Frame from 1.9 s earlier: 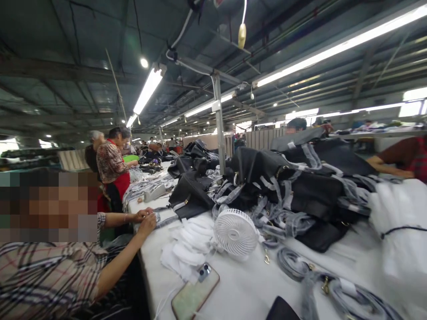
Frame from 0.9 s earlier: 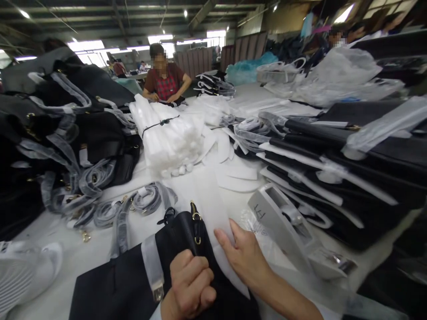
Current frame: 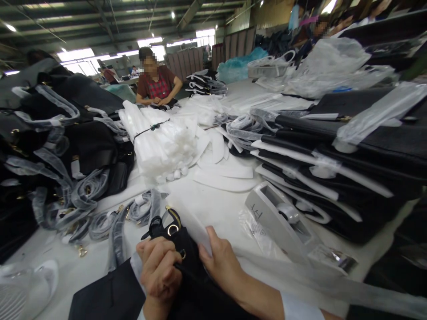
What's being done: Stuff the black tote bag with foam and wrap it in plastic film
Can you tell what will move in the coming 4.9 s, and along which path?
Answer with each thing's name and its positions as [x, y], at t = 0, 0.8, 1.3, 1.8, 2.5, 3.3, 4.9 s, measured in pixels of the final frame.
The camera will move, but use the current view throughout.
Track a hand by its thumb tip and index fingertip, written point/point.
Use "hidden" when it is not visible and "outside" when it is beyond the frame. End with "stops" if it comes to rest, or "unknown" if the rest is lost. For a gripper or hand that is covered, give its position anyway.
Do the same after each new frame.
black tote bag: hidden [164, 275] [166, 292] [168, 299] [173, 293] [157, 305] hidden
curved white foam strip: [197, 233] [203, 218] [191, 217] [197, 246] [193, 239] [233, 286] hidden
right hand: [204, 245]/[202, 235] [193, 240]/[191, 226] [189, 238]/[184, 222] [208, 271]/[217, 282] [204, 263]/[215, 269] [258, 315]/outside unknown

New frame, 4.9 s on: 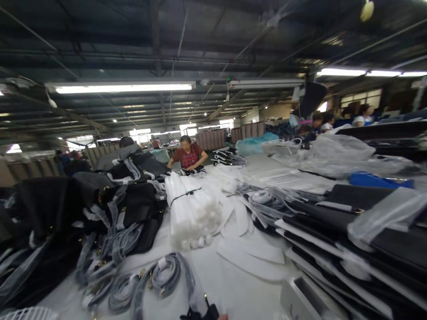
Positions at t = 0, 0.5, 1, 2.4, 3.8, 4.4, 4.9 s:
curved white foam strip: hidden hidden outside hidden [236, 319] hidden hidden
curved white foam strip: hidden hidden hidden hidden [249, 259] [233, 267] outside

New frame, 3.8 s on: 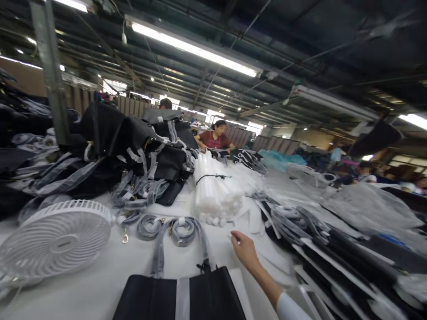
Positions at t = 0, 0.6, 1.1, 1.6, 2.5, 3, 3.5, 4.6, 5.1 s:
black tote bag: [180, 300] [180, 300] outside outside outside outside outside outside outside
curved white foam strip: [267, 255] [248, 254] outside outside outside outside outside outside outside
right hand: [234, 235]/[230, 231] [252, 252]/[253, 250] [222, 285]/[233, 305] outside outside outside outside outside outside

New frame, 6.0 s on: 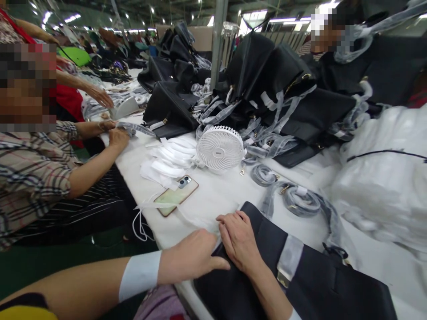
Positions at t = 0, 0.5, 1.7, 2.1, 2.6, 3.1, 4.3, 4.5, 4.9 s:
black tote bag: [284, 283] [285, 294] outside outside [281, 304] [284, 302] [261, 295] [260, 292] [276, 306]
curved white foam strip: [218, 243] [213, 242] hidden hidden hidden hidden [225, 234] stops
clear plastic film strip: [180, 211] [180, 211] [180, 211] [180, 211] hidden outside hidden hidden outside
left hand: [229, 262]/[216, 250] [220, 250]/[217, 250] [245, 290]/[265, 280] outside outside outside outside outside [338, 303]/[379, 308]
right hand: [222, 223]/[216, 221] [228, 225]/[224, 217] outside outside outside outside unknown

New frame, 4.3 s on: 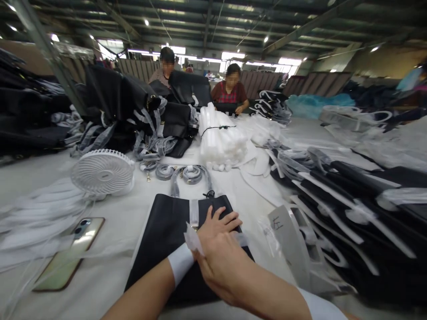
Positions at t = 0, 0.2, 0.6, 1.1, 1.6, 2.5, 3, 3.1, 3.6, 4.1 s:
black tote bag: [189, 249] [189, 248] [198, 246] [192, 244] [187, 246] [186, 240] [185, 237] stops
clear plastic film strip: hidden hidden [222, 225] [210, 228] [205, 239] [194, 239] [181, 240] [178, 242] [184, 239] [187, 238]
left hand: [235, 234]/[242, 223] [235, 233]/[241, 217] [216, 212]/[226, 199] [188, 263]/[190, 235] [175, 254]/[178, 232] [155, 240]/[162, 231] [149, 237]/[146, 230] [149, 236]/[146, 229] [116, 248]/[123, 249] [123, 226]/[134, 228]

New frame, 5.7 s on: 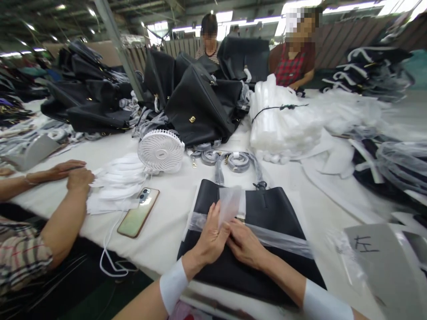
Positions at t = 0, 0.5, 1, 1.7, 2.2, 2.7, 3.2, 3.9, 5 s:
clear plastic film strip: [244, 229] [250, 228] [255, 235] [238, 234] [234, 235] [235, 242] [232, 239] hidden [236, 235]
piece of clear tape: hidden hidden hidden hidden hidden hidden outside outside [313, 295]
left hand: [227, 222]/[230, 201] [239, 232]/[246, 209] [245, 238]/[256, 218] [255, 266]/[263, 239] [282, 288]/[277, 244] [273, 281]/[283, 256] [272, 282]/[279, 255] unknown
right hand: [223, 233]/[217, 233] [236, 222]/[234, 199] [285, 222]/[280, 218] [271, 234]/[265, 225] [288, 238]/[276, 224] [388, 295]/[364, 275] outside outside [324, 298]/[332, 317]

